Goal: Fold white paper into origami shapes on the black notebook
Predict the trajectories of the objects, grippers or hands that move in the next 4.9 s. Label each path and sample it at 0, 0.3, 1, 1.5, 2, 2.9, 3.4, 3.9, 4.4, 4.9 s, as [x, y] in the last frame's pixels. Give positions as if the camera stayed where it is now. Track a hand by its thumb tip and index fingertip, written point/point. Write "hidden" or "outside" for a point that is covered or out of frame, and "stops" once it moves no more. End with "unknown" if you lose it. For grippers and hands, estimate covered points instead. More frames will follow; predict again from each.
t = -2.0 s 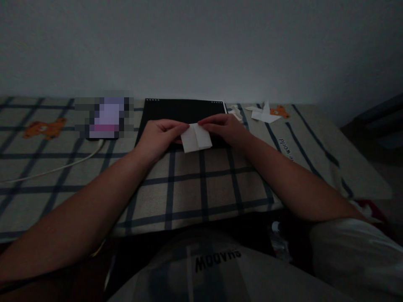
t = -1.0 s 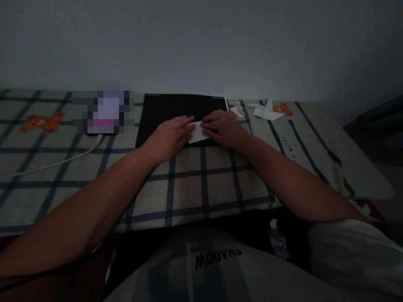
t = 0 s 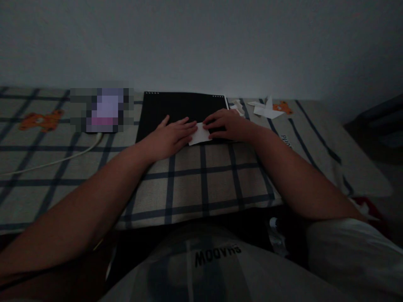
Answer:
left hand: [189, 137]/[199, 129] [189, 137]/[199, 128] [186, 127]/[187, 128] [188, 138]/[187, 128] [194, 139]/[190, 128] [195, 139]/[198, 135] [194, 149]/[198, 138] [191, 144]/[195, 141] [190, 133]/[192, 134] [187, 139]/[193, 133]
right hand: [207, 137]/[200, 132] [203, 131]/[197, 129] [202, 130]/[196, 132] [202, 130]/[196, 132] [203, 134]/[196, 130] [202, 134]/[195, 137] [205, 137]/[197, 139] [204, 136]/[197, 134] [204, 129]/[198, 131] [208, 138]/[200, 134]

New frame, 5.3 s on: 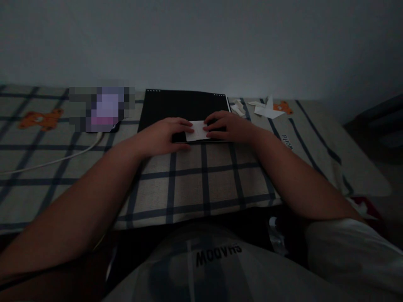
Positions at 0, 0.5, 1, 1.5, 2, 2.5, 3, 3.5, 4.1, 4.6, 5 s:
folded white paper square: [198, 131] [202, 134] [202, 134] [206, 133] [212, 135] [215, 135] [215, 135] [216, 135] [216, 136] [214, 138] [213, 138]
left hand: [190, 146]/[195, 133] [197, 150]/[200, 135] [196, 152]/[198, 133] [200, 156]/[203, 137] [202, 154]/[204, 134] [202, 160]/[206, 138] unknown
right hand: [206, 137]/[201, 135] [208, 141]/[200, 133] [210, 135]/[203, 136] [211, 133]/[204, 132] [216, 130]/[208, 134] [213, 126]/[207, 130] [210, 123]/[205, 128] [207, 125]/[203, 128] [211, 129]/[207, 133] [210, 127]/[205, 130] [209, 130]/[205, 132]

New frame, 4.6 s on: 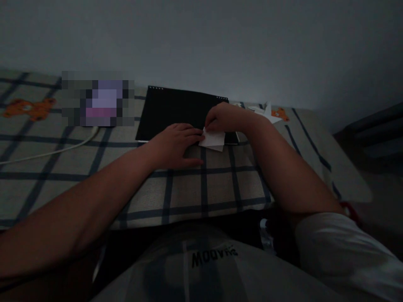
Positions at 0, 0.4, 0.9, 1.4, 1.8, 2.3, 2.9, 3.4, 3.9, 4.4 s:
folded white paper square: [213, 139] [212, 140] [204, 141] [194, 135] [195, 138] [193, 137] [193, 138] [191, 143] [191, 145] [191, 147]
left hand: [201, 161]/[202, 139] [201, 154]/[203, 139] [196, 134]/[198, 131] [189, 125]/[192, 125] [190, 128]/[195, 129] [191, 123]/[191, 126] [191, 126]/[192, 129] [193, 131]/[191, 134] stops
right hand: [209, 128]/[204, 131] [208, 132]/[204, 132] [204, 131]/[205, 131] [196, 126]/[196, 127] [197, 126]/[196, 127] [195, 125]/[195, 125] [198, 125]/[199, 125] [196, 130]/[196, 132] [195, 131]/[192, 131] [196, 136]/[197, 141]

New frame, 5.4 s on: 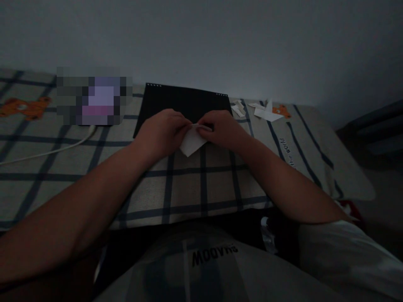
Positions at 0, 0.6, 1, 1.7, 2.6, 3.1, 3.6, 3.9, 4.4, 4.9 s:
folded white paper square: [193, 140] [193, 137] [193, 138] [192, 145] [193, 147] [189, 125] [192, 117] [194, 110] [203, 124] [198, 119]
left hand: [187, 126]/[190, 131] [188, 125]/[193, 130] [189, 126]/[193, 132] [193, 131]/[191, 137] [193, 132]/[190, 138] [182, 115]/[186, 119] [180, 114]/[178, 98] [186, 114]/[176, 93] [193, 137]/[201, 137] [193, 140]/[195, 132]
right hand: [197, 130]/[193, 131] [195, 122]/[198, 130] [195, 122]/[191, 123] [194, 127]/[188, 129] [197, 137]/[194, 137] [192, 124]/[191, 109] unknown

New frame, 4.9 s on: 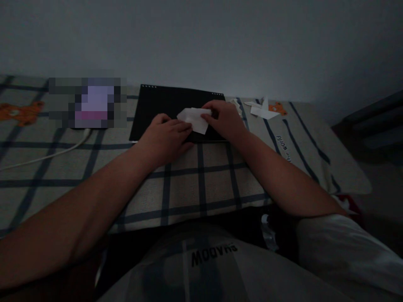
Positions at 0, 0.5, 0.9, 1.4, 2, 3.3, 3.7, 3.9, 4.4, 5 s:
left hand: [190, 140]/[192, 132] [192, 144]/[193, 128] [191, 149]/[192, 130] [190, 147]/[191, 127] [189, 142]/[190, 127] [189, 142]/[191, 128] [189, 142]/[190, 129] [189, 143]/[192, 129] [191, 142]/[189, 128] [195, 142]/[191, 126]
right hand: [201, 116]/[199, 112] [205, 115]/[199, 111] [205, 116]/[197, 111] [206, 116]/[199, 115] [203, 121]/[200, 123] [201, 128]/[199, 132] stops

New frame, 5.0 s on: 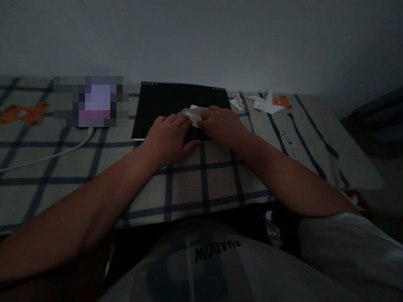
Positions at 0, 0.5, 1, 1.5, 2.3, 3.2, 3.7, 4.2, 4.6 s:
left hand: [197, 139]/[192, 123] [198, 140]/[193, 119] [201, 140]/[193, 121] [198, 142]/[193, 122] [198, 140]/[196, 122] [196, 139]/[196, 120] [193, 138]/[193, 118] [192, 142]/[193, 122] [194, 149]/[196, 129]
right hand: [203, 124]/[201, 128] [203, 124]/[200, 127] [203, 124]/[200, 128] [204, 125]/[200, 127] [204, 114]/[200, 109] [202, 111]/[198, 112] [202, 120]/[197, 120] stops

